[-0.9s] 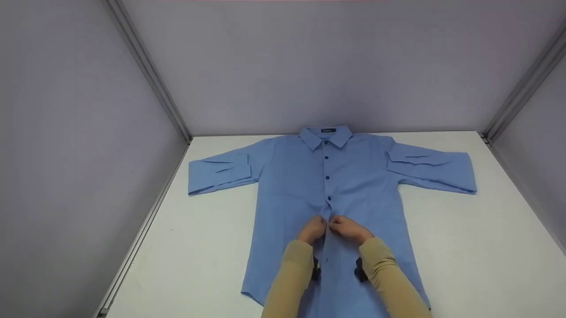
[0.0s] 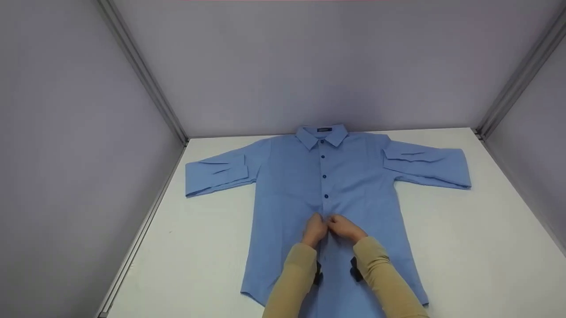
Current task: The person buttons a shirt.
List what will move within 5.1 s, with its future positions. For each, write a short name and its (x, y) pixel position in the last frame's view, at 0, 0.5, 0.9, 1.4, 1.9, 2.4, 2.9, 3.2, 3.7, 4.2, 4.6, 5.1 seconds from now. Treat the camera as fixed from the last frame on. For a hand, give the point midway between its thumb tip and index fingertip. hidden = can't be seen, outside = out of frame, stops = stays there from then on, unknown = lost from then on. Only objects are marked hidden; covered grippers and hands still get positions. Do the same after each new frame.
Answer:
left hand: (323, 222) (322, 222) (321, 223) (320, 223) (321, 248) (322, 259) (327, 256) (327, 261) (325, 260) stops
right hand: (326, 223) (327, 224) (326, 223) (329, 225) (326, 225) (331, 248) (337, 255) (338, 257) (335, 255) (334, 258) stops

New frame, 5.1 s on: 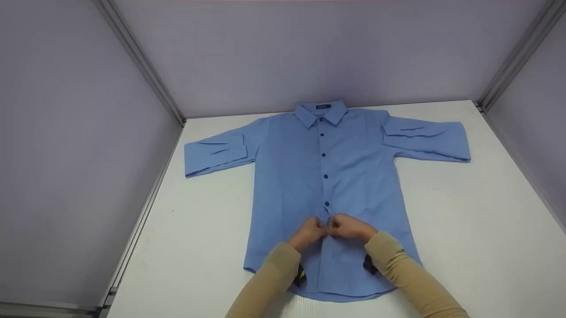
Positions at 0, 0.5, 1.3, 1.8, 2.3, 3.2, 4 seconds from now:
left hand: (321, 233) (321, 230) (323, 273) (280, 227) (263, 188) (253, 183) (250, 260)
right hand: (331, 232) (334, 232) (341, 243) (375, 221) (393, 172) (402, 175) (410, 250)

